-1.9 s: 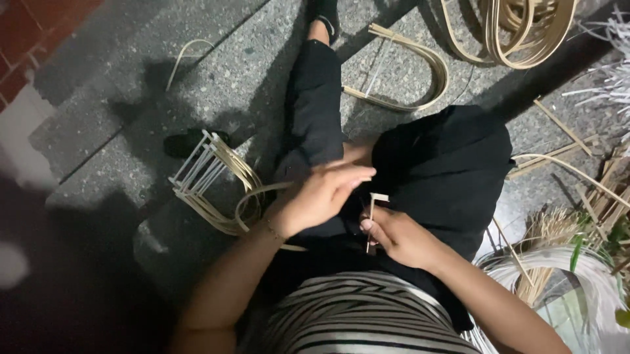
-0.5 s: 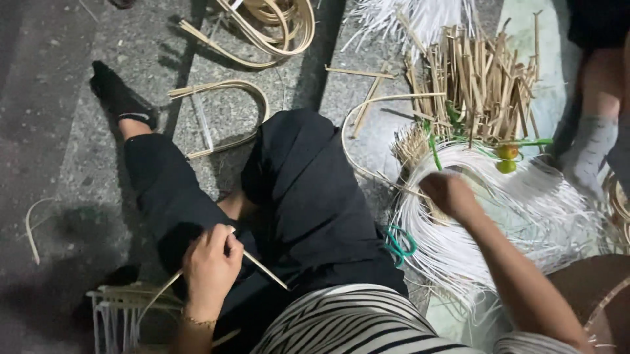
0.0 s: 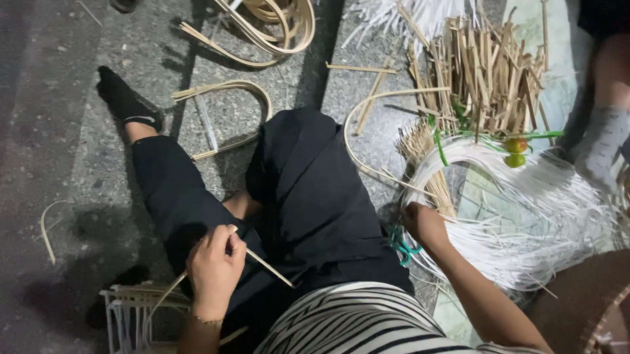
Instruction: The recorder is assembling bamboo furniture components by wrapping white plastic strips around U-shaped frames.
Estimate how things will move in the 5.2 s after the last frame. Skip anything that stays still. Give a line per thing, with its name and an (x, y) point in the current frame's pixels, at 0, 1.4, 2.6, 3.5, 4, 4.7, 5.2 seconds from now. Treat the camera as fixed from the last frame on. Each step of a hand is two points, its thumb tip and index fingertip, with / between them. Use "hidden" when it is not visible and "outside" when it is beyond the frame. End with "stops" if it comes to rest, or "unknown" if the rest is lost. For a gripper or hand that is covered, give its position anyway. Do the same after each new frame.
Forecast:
short bamboo crosspiece with bent ends: (264, 264) (250, 265) (248, 262) (248, 262) (248, 263) (251, 261) (248, 266)
single U-shaped bamboo strip: (155, 307) (126, 349) (121, 346) (121, 350) outside (124, 352) outside
long white plastic strip: hidden hidden (259, 126) (281, 127) (276, 135) (259, 151) (210, 160)

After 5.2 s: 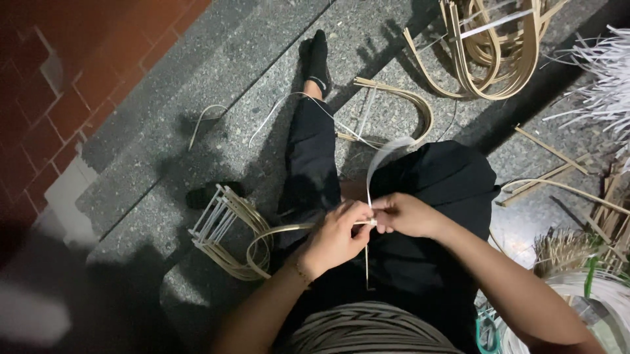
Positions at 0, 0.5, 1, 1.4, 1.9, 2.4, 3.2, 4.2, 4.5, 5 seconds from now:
single U-shaped bamboo strip: (248, 251) (251, 244) (253, 244) (253, 243) (259, 244) (249, 250) (247, 255) (246, 259) (247, 254) (247, 260)
long white plastic strip: (382, 154) (359, 175) (361, 175) (410, 165) (359, 180) (356, 156) (336, 159) (341, 152) (330, 151) (362, 146)
left hand: (369, 225)/(367, 218) (369, 222)/(370, 217) (374, 220)/(372, 215) (374, 223)/(363, 220) (383, 233)/(377, 231) (364, 220)/(368, 218) (362, 213)/(366, 210) (361, 227)/(367, 221) (361, 219)/(364, 216) (362, 231)/(365, 227)
right hand: (375, 218)/(371, 220) (383, 237)/(381, 232) (386, 231)/(392, 227) (384, 227)/(373, 217) (372, 212)/(376, 211) (372, 216)/(375, 215) (372, 240)/(377, 239) (366, 223)/(369, 231) (373, 232)/(374, 228) (362, 212)/(372, 217)

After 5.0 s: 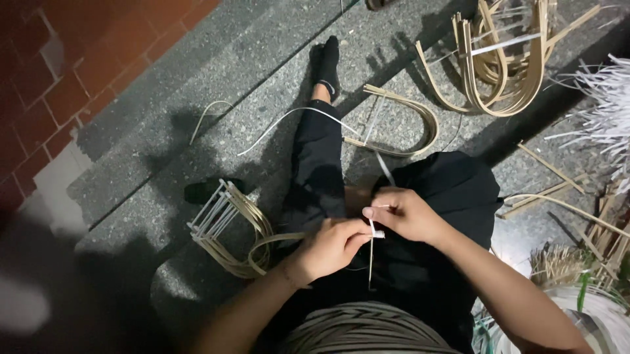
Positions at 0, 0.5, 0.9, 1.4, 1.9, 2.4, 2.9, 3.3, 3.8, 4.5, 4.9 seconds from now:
short bamboo crosspiece with bent ends: (371, 262) (362, 255) (368, 265) (366, 253) (374, 257) (370, 256) (372, 251) (374, 250) (363, 228) (381, 224) (404, 225)
single U-shaped bamboo strip: (250, 256) (269, 279) (272, 279) (253, 247) (254, 249) (254, 247) (258, 241) (260, 243) (269, 274) (268, 264) (288, 283)
long white plastic strip: (374, 149) (336, 150) (344, 140) (486, 213) (478, 214) (452, 174) (472, 185) (470, 206) (454, 203) (468, 147) (479, 198)
left hand: (368, 234)/(371, 230) (354, 224)/(356, 221) (358, 218)/(361, 213) (365, 224)/(361, 222) (378, 225)/(366, 213) (360, 217)/(362, 212) (365, 222)/(365, 216) (368, 224)/(366, 221) (345, 183)/(343, 183) (340, 194)/(344, 193) (359, 207)/(363, 207)
right hand: (367, 216)/(376, 221) (353, 229)/(353, 231) (361, 241)/(348, 230) (554, 213)/(550, 215) (403, 222)/(406, 244) (374, 248)/(369, 239) (382, 212)/(383, 225) (388, 189)/(382, 195) (540, 298)/(523, 273) (399, 235)/(392, 203) (372, 256)/(375, 253)

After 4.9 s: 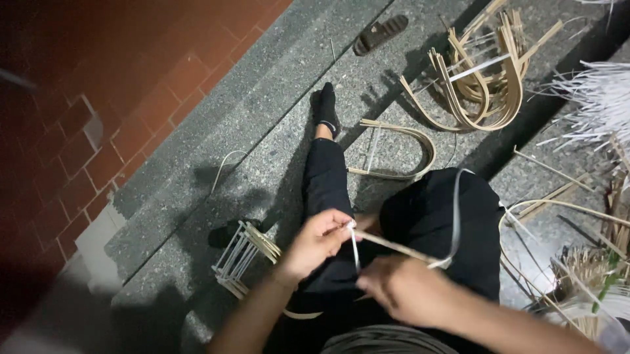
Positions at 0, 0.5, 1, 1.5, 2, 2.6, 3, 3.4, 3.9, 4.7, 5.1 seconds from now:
short bamboo crosspiece with bent ends: (394, 246) (388, 271) (395, 283) (389, 280) (398, 278) (397, 261) (384, 269) (379, 252) (377, 261) (381, 307) (384, 290)
single U-shaped bamboo strip: (290, 314) (288, 304) (283, 306) (281, 301) (292, 297) (289, 299) (271, 293) (271, 301) (266, 305) (390, 295) (275, 310)
long white plastic strip: (457, 211) (455, 273) (478, 279) (449, 199) (422, 263) (471, 257) (419, 228) (457, 248) (459, 267) (471, 222) (470, 241)
left hand: (349, 234)/(354, 232) (341, 244)/(344, 238) (337, 254)/(335, 252) (344, 263)/(341, 258) (345, 261)/(342, 259) (350, 254)/(349, 253) (342, 253)/(343, 254) (341, 248)/(337, 248) (334, 248)/(332, 249) (344, 286)/(335, 281) (342, 270)/(337, 269)
right hand: (364, 279)/(369, 276) (382, 228)/(374, 235) (344, 283)/(336, 290) (358, 244)/(364, 241) (368, 229)/(363, 239) (404, 216)/(395, 207) (473, 238)/(470, 231) (363, 285)/(365, 288) (361, 302)/(359, 303) (356, 266)/(354, 271) (353, 273)/(349, 275)

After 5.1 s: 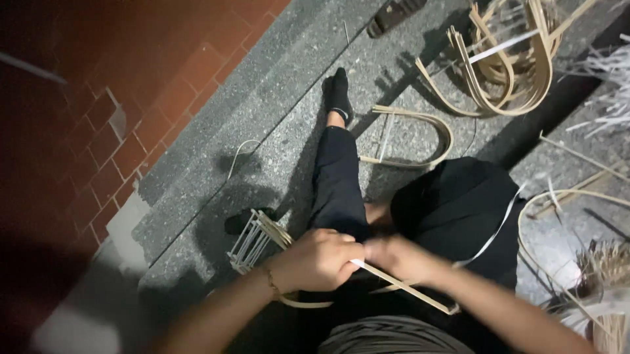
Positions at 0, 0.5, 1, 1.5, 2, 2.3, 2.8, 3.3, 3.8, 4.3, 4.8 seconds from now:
short bamboo crosspiece with bent ends: (401, 284) (409, 274) (402, 258) (408, 280) (397, 274) (412, 283) (405, 262) (409, 272) (407, 284) (412, 275) (417, 303)
single U-shaped bamboo strip: (289, 302) (290, 301) (291, 305) (295, 307) (298, 300) (303, 299) (293, 310) (292, 309) (296, 305) (293, 301) (403, 287)
long white plastic strip: (495, 234) (484, 225) (512, 256) (516, 294) (374, 246) (497, 266) (381, 237) (371, 272) (370, 267) (387, 253) (491, 250)
left hand: (357, 264)/(351, 263) (360, 257)/(353, 254) (354, 255)/(350, 254) (361, 267)/(354, 265) (362, 268)/(350, 267) (366, 268)/(361, 266) (360, 259)/(353, 259) (363, 258)/(356, 258) (368, 270)/(360, 266) (369, 268)/(361, 266) (382, 291)/(369, 281)
right hand: (370, 266)/(365, 268) (368, 261)/(360, 268) (393, 252)/(392, 260) (379, 265)/(382, 275) (387, 249)/(392, 256) (378, 272)/(371, 273) (398, 232)/(398, 238) (384, 283)/(381, 287) (384, 267)/(378, 272) (423, 259)/(413, 251) (443, 264)/(427, 257)

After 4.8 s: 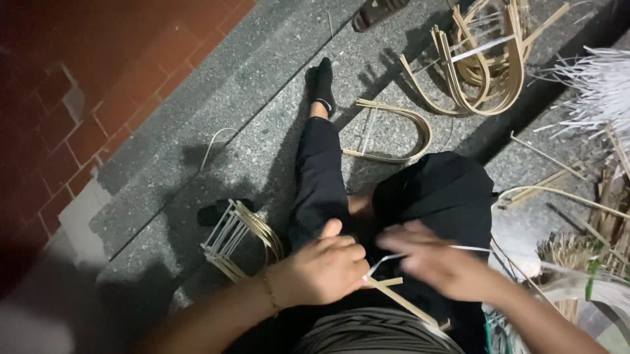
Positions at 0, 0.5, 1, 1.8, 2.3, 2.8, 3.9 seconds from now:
short bamboo crosspiece with bent ends: (399, 299) (397, 273) (396, 279) (376, 255) (384, 265) (388, 283) (378, 295)
single U-shaped bamboo strip: (386, 283) (293, 309) (297, 304) (286, 302) (289, 302) (289, 303) (267, 265)
long white plastic strip: (468, 249) (369, 281) (368, 281) (360, 265) (361, 280) (468, 266) (363, 285)
left hand: (365, 287)/(353, 278) (361, 263)/(354, 264) (360, 266)/(352, 265) (352, 252)/(343, 251) (355, 258)/(344, 259) (360, 270)/(349, 270) (363, 296)/(356, 286)
right hand: (419, 262)/(405, 256) (380, 297)/(378, 297) (378, 295)/(368, 294) (386, 290)/(367, 283) (381, 305)/(367, 300) (373, 280)/(366, 281) (375, 267)/(363, 266)

